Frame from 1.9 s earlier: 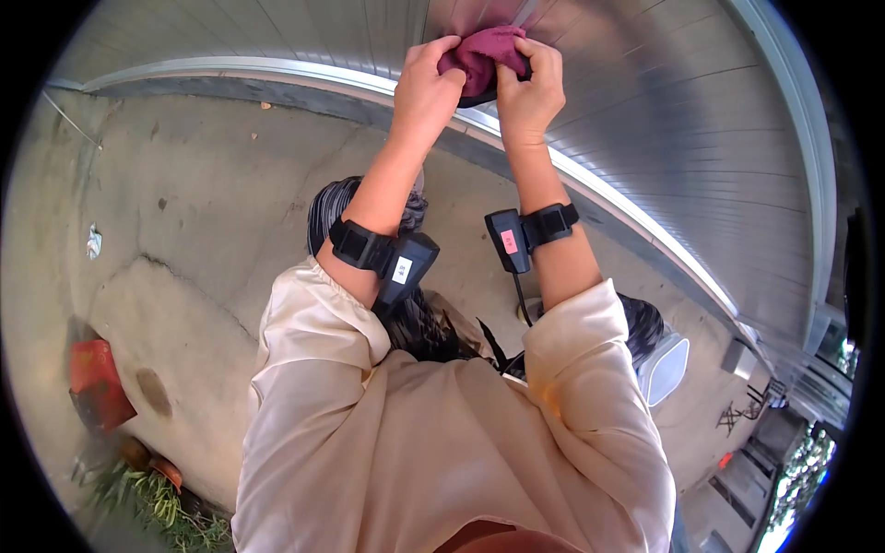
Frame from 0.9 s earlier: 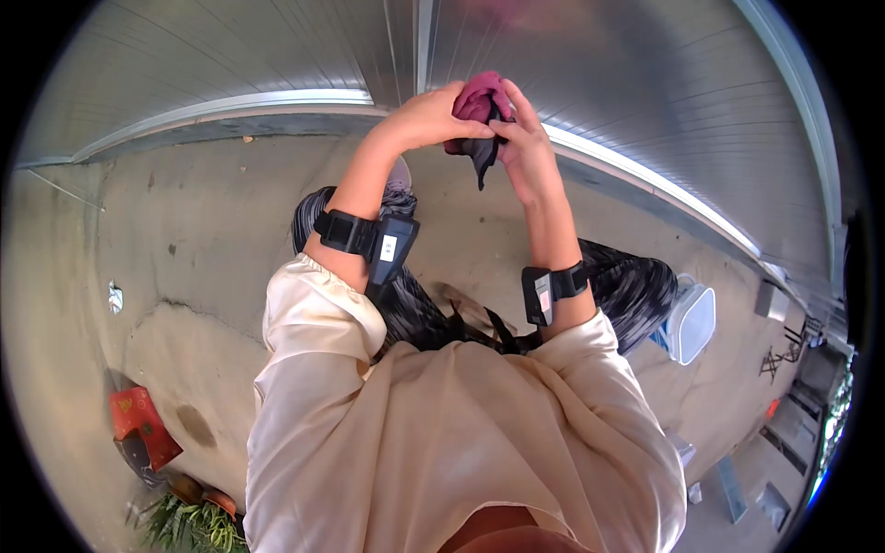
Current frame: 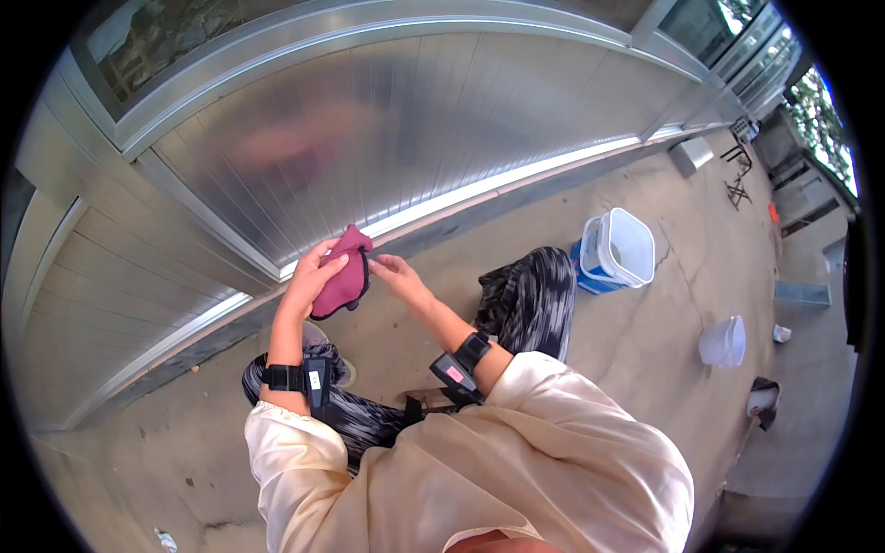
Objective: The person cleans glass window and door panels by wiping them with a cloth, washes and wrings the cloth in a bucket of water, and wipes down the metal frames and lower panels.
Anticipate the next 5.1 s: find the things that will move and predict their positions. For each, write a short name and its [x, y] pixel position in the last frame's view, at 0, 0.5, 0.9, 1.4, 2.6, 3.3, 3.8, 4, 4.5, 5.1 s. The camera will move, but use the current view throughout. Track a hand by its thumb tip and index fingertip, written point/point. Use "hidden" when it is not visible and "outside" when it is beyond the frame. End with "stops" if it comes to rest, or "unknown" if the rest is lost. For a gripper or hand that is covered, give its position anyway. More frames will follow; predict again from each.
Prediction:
maroon and gray cloth: [344, 274] [375, 266] [378, 251] [531, 136] [450, 73] [494, 64] [485, 70] [472, 103] [477, 107] [505, 94]
left hand: [346, 258]/[345, 243] [361, 269]/[361, 249] [382, 231]/[379, 222] [383, 229]/[386, 189] [261, 297]/[255, 284] [265, 305]/[260, 290] [274, 300]/[268, 284] unknown
right hand: [375, 262]/[380, 252] [397, 268]/[394, 241] [448, 243]/[436, 216] [550, 117]/[547, 110] [438, 80]/[464, 51] [485, 62]/[516, 45] [471, 71]/[506, 53] [463, 105]/[494, 92] [480, 100]/[511, 94] [505, 91]/[530, 87]

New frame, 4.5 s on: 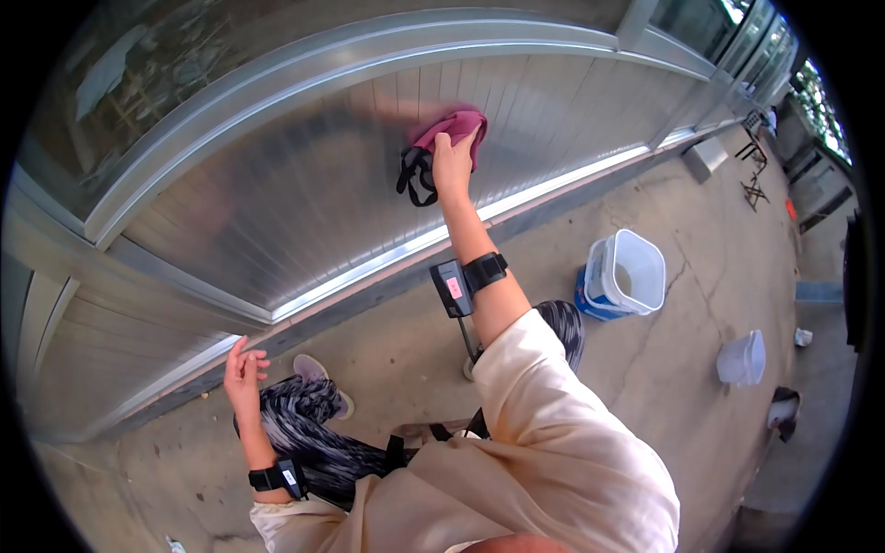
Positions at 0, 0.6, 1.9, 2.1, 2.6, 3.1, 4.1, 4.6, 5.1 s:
maroon and gray cloth: [442, 144] [474, 125] [356, 265] [416, 307] [563, 295] [541, 297] [579, 349] [564, 377] [544, 374]
white and blue square bucket: [624, 274] [624, 274] [624, 274] [624, 274] [624, 274] [628, 273] [571, 375] [556, 370] [556, 370]
left hand: [251, 354]/[244, 336] [253, 354]/[245, 337] [307, 341]/[284, 301] [413, 296]/[410, 263] [549, 273]/[556, 274] [530, 278]/[529, 280] [572, 354]/[582, 343] [575, 388]/[564, 375] [560, 341]/[552, 329]
right hand: [442, 137]/[483, 123] [471, 122]/[505, 112] [347, 263]/[348, 233] [429, 338]/[424, 264] [624, 306]/[616, 309] [616, 287]/[611, 290] [555, 414]/[548, 416] [570, 389]/[569, 387] [562, 362]/[564, 362]

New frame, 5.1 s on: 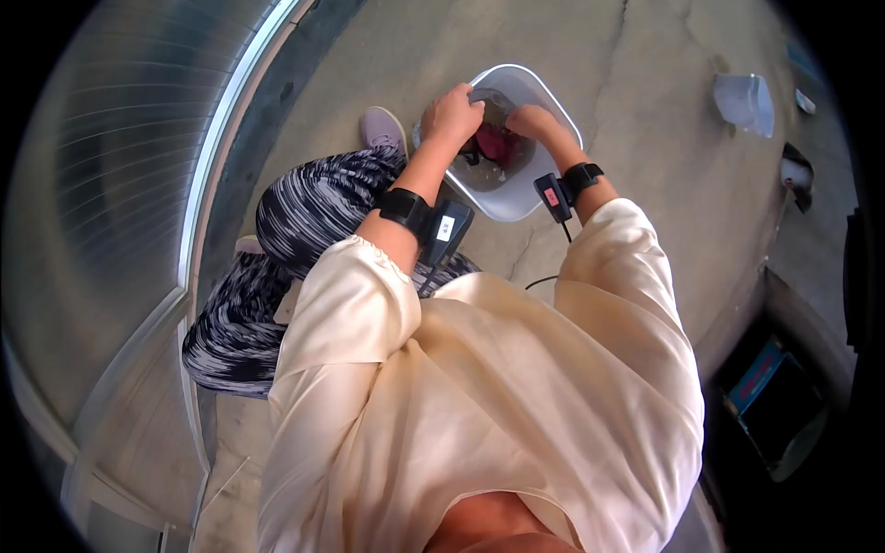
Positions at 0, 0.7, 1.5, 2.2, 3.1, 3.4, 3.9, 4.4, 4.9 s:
maroon and gray cloth: [492, 144] [491, 139] [506, 161] [496, 147] [484, 155] [492, 150] [490, 141] [477, 151] [510, 145]
left hand: [482, 105]/[465, 91] [478, 77]/[468, 66] [492, 126]/[503, 138] [476, 120]/[488, 132] [481, 136]/[457, 136] [479, 123]/[481, 129] [475, 123]/[468, 127] [471, 129]/[456, 142] [496, 134]/[502, 135]
right hand: [509, 122]/[513, 120] [502, 133]/[497, 122] [514, 139]/[509, 133] [497, 116]/[507, 125] [497, 157]/[487, 148] [484, 125]/[498, 134] [487, 118]/[497, 127] [490, 149]/[483, 144] [513, 125]/[509, 131]

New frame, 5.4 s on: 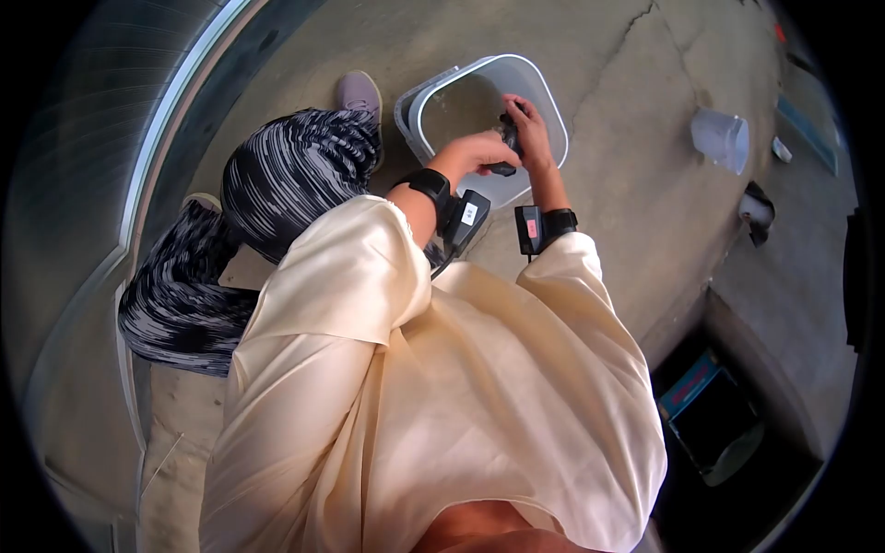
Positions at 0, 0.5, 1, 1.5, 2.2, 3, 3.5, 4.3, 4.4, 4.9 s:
maroon and gray cloth: [507, 144] [514, 134] [521, 138] [519, 125] [531, 154] [96, 166] [175, 251] [122, 328] [131, 322] [154, 296]
left hand: [521, 163]/[513, 158] [532, 146]/[527, 143] [541, 154]/[530, 154] [518, 155]/[508, 146] [522, 155]/[508, 122] unknown
right hand: [510, 104]/[506, 97] [528, 105]/[508, 96] [520, 108]/[522, 105] [509, 104]/[513, 101] [554, 150]/[563, 146] [67, 202]/[99, 52] [174, 240]/[163, 204] [161, 290]/[159, 279] [142, 269]/[142, 261] [170, 258]/[170, 273]

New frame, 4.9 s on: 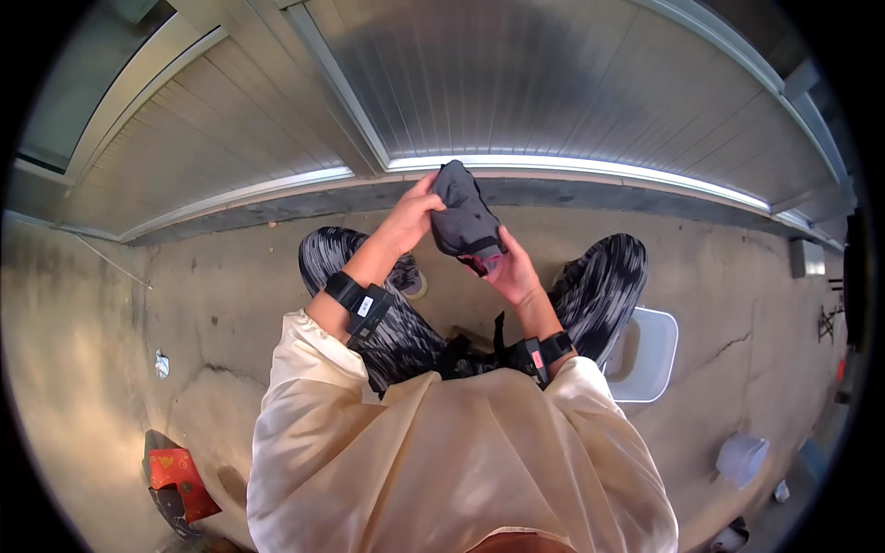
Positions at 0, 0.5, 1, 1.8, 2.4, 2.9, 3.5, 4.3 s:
maroon and gray cloth: [465, 218] [483, 217] [475, 204] [473, 189] [470, 155] [445, 29] [351, 20] [565, 21]
left hand: [446, 205]/[457, 172] [454, 190]/[454, 173] [421, 198]/[428, 176] [419, 164]/[425, 169] [484, 160]/[490, 146] [359, 110]/[370, 103] [359, 111]/[369, 103] [348, 115]/[360, 108]
right hand: [510, 225]/[474, 228] [530, 196]/[511, 198] [530, 217]/[530, 194] [532, 156]/[538, 151] [511, 149]/[483, 144] [419, 65]/[416, 38] [355, 56]/[330, 32] [527, 23]/[559, 0]

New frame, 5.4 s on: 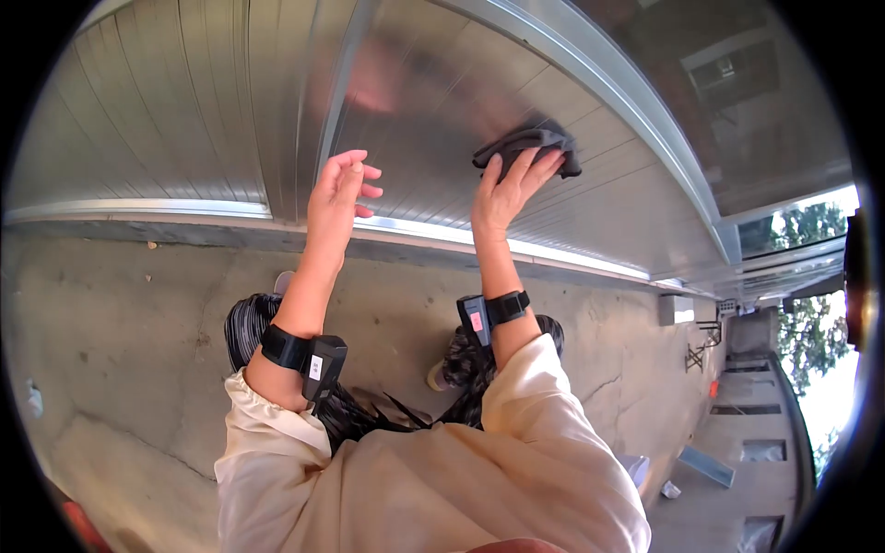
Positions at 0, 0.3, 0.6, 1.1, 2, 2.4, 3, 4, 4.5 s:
maroon and gray cloth: [531, 151] [535, 96] [470, 140] [525, 33] [425, 86] [357, 158] [363, 156] [400, 266] [396, 144]
left hand: [358, 163]/[366, 156] [357, 162]/[366, 156] [362, 161]/[370, 154] [356, 164]/[366, 158] [297, 157]/[294, 139] [280, 155]/[271, 141] [304, 160]/[303, 152] [396, 240]/[393, 237] [419, 182]/[429, 143]
right hand: [494, 157]/[535, 140] [489, 118]/[507, 86] [468, 158]/[468, 138] [513, 53]/[532, 29] [422, 113]/[410, 80] [363, 181]/[345, 159] [373, 173]/[360, 159] [496, 300]/[468, 302] [601, 352]/[586, 347]

